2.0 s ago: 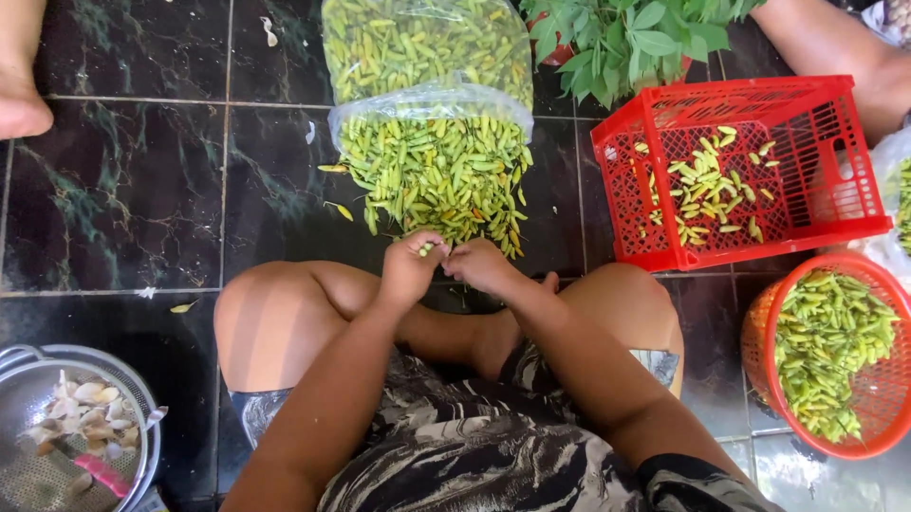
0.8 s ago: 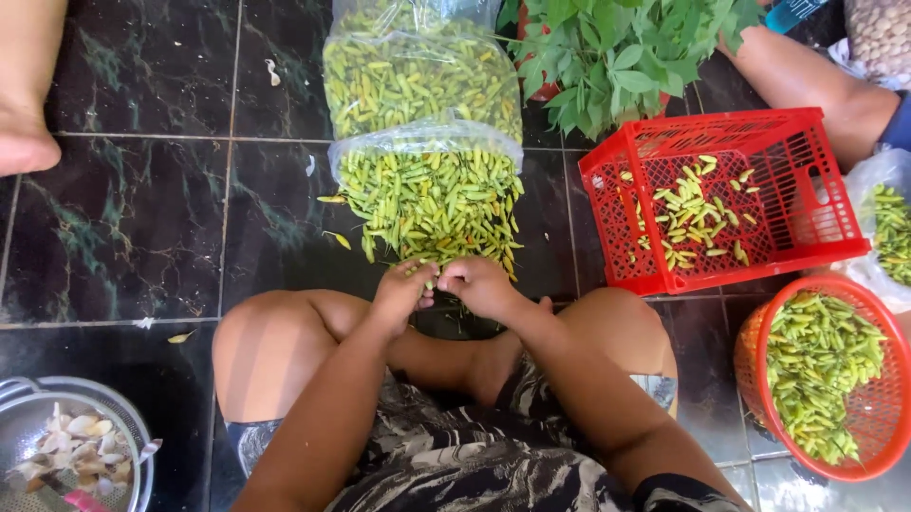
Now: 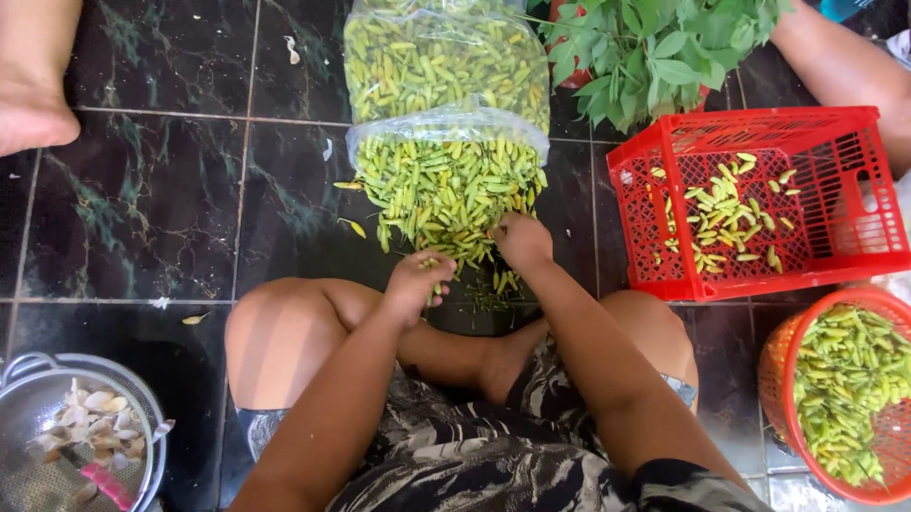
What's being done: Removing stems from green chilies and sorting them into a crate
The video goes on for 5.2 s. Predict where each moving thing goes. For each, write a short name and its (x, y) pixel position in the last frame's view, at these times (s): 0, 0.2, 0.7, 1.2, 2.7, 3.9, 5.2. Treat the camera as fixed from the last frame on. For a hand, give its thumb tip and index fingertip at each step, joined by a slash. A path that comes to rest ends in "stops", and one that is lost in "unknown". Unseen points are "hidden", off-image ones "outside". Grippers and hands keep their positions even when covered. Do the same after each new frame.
handful of green chilies: (433, 282) (446, 273) (455, 282) (434, 281) (425, 269) (456, 272) hidden
left hand: (453, 265)/(449, 260) (465, 279)/(458, 271) (461, 286)/(456, 284) (448, 260)/(452, 249) (432, 244)/(429, 235) (481, 272)/(477, 261) (408, 243)/(402, 231)
right hand: (494, 228)/(500, 227) (475, 255)/(474, 250) (468, 271)/(482, 276) (475, 228)/(480, 224) (469, 248)/(473, 268) (474, 250)/(453, 259) (602, 204)/(599, 203)

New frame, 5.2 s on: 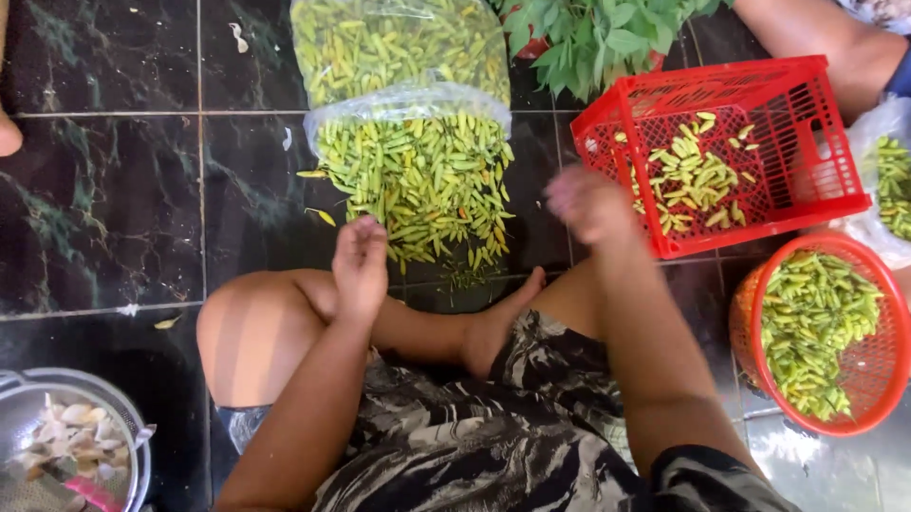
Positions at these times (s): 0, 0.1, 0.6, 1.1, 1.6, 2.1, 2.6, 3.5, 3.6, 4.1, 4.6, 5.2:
left hand: (382, 234)/(374, 223) (390, 240)/(386, 231) (422, 261)/(420, 252) (431, 273)/(426, 261) (439, 274)/(431, 266) (430, 279)/(426, 282) (431, 245)/(434, 248) (418, 240)/(419, 245) (426, 246)/(426, 250) (454, 267)/(450, 270) (446, 272)/(439, 283) (426, 253)/(432, 249)
right hand: (573, 182)/(570, 181) (511, 212)/(513, 207) (486, 228)/(487, 234) (479, 245)/(481, 242) (444, 255)/(448, 253) (437, 262)/(446, 266) (505, 224)/(514, 220) (465, 253)/(476, 254) (467, 251)/(475, 255) (454, 255)/(457, 264) (453, 257)/(454, 263) (482, 252)/(481, 254)

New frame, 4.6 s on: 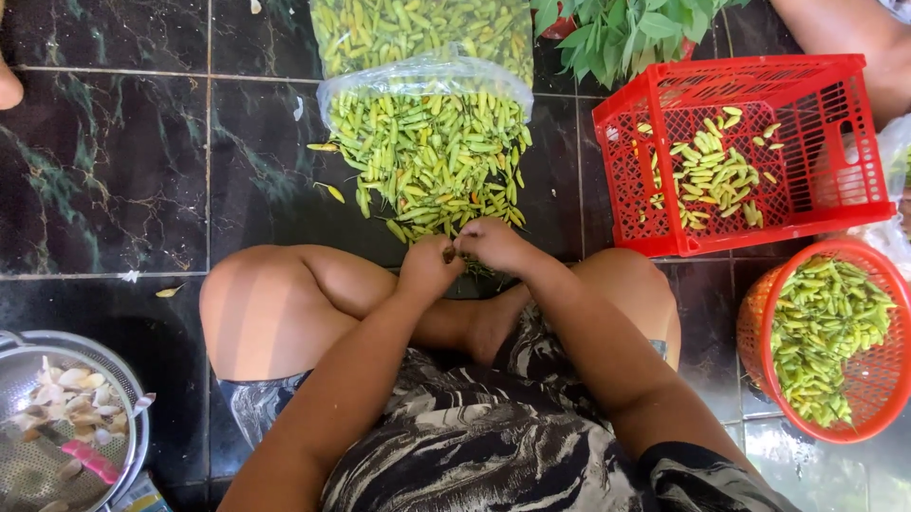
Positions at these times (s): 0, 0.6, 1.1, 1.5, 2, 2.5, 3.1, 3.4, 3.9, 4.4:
left hand: (454, 255)/(447, 266) (436, 234)/(442, 230) (453, 233)/(448, 236) (432, 215)/(434, 225) (440, 220)/(445, 235) (469, 257)/(461, 256) (454, 241)/(450, 236) (455, 244)/(454, 240) (466, 246)/(461, 244) (450, 232)/(452, 229)
right hand: (461, 240)/(461, 246) (491, 237)/(489, 239) (467, 249)/(465, 244) (502, 249)/(508, 248) (493, 261)/(492, 253) (475, 248)/(472, 249) (507, 242)/(509, 239) (491, 243)/(493, 244) (469, 230)/(468, 236) (504, 249)/(508, 238)

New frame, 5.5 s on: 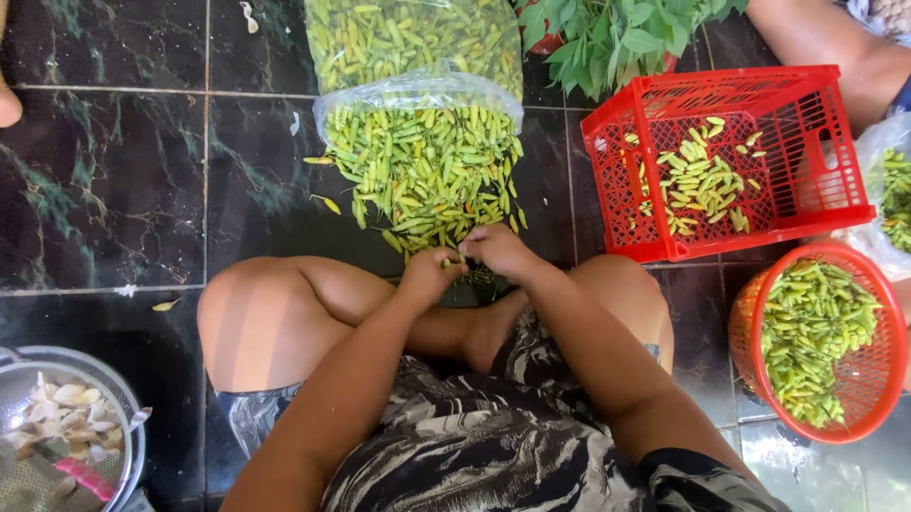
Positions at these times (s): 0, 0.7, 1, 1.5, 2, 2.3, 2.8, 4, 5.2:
handful of green chilies: (448, 263) (439, 270) (441, 266) (447, 274) (433, 270) (435, 266) (431, 259) (429, 253) hidden
left hand: (464, 268)/(459, 260) (445, 243)/(448, 255) (458, 265)/(449, 262) (455, 258)/(457, 262) (440, 248)/(443, 245) (442, 244)/(437, 246) (434, 240)/(431, 244) (459, 244)/(457, 243) (369, 217)/(368, 211)
right hand: (463, 244)/(466, 250) (512, 228)/(517, 228) (459, 246)/(458, 245) (489, 228)/(486, 227) (480, 231)/(482, 228) (450, 259)/(448, 250) (496, 255)/(504, 257) (448, 225)/(434, 238) (490, 239)/(494, 226)

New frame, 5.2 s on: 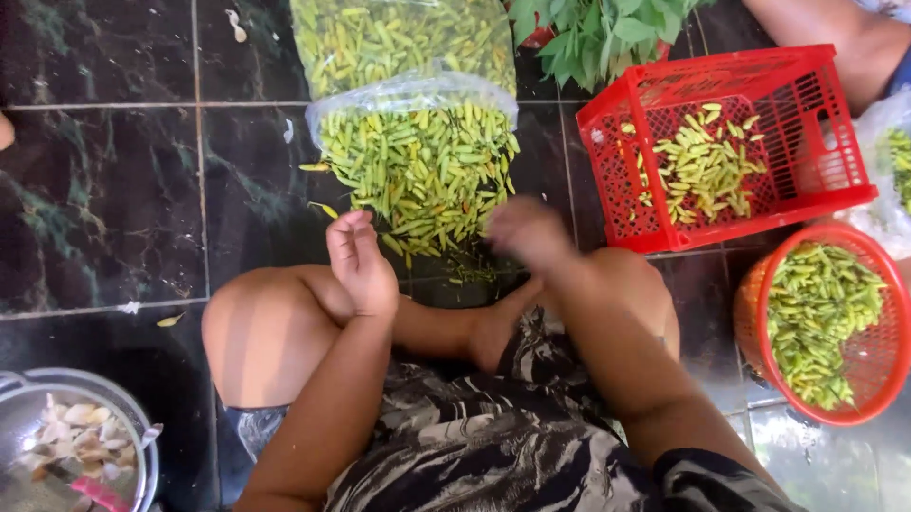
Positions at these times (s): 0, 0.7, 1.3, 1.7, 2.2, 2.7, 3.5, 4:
handful of green chilies: hidden hidden (449, 250) (449, 255) (418, 254) (412, 247) (427, 257) (437, 263)
left hand: (364, 220)/(362, 214) (420, 254)/(421, 246) (452, 255)/(440, 248) (452, 263)/(446, 254) (416, 244)/(417, 237) (435, 244)/(426, 242) (410, 241)/(408, 239) (444, 263)/(436, 269)
right hand: (489, 234)/(492, 221) (463, 272)/(458, 256) (511, 230)/(514, 221) (452, 245)/(453, 249) (473, 220)/(465, 209) (435, 259)/(436, 257) (440, 238)/(444, 239) (445, 251)/(453, 254)

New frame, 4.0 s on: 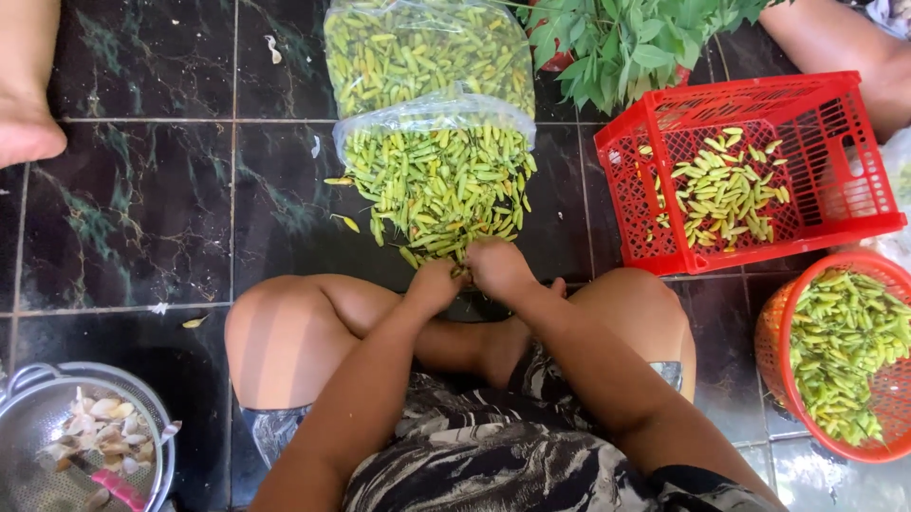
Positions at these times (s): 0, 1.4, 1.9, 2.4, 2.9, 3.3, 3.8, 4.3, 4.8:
handful of green chilies: (457, 272) (431, 257) (450, 257) (431, 260) (449, 264) (450, 272) (441, 270) (435, 274) (443, 275)
left hand: (464, 272)/(456, 278) (431, 241)/(429, 242) (465, 268)/(455, 261) (436, 245)/(438, 246) (463, 272)/(455, 269) (458, 268)/(456, 273) (446, 242)/(451, 248) (440, 237)/(448, 254) (455, 247)/(449, 261)
right hand: (465, 260)/(474, 263) (481, 246)/(474, 233) (463, 249)/(464, 257) (462, 268)/(467, 267) (463, 253)/(466, 263) (493, 250)/(493, 254) (498, 249)/(502, 248) (499, 245)/(494, 241) (495, 260)/(497, 256)

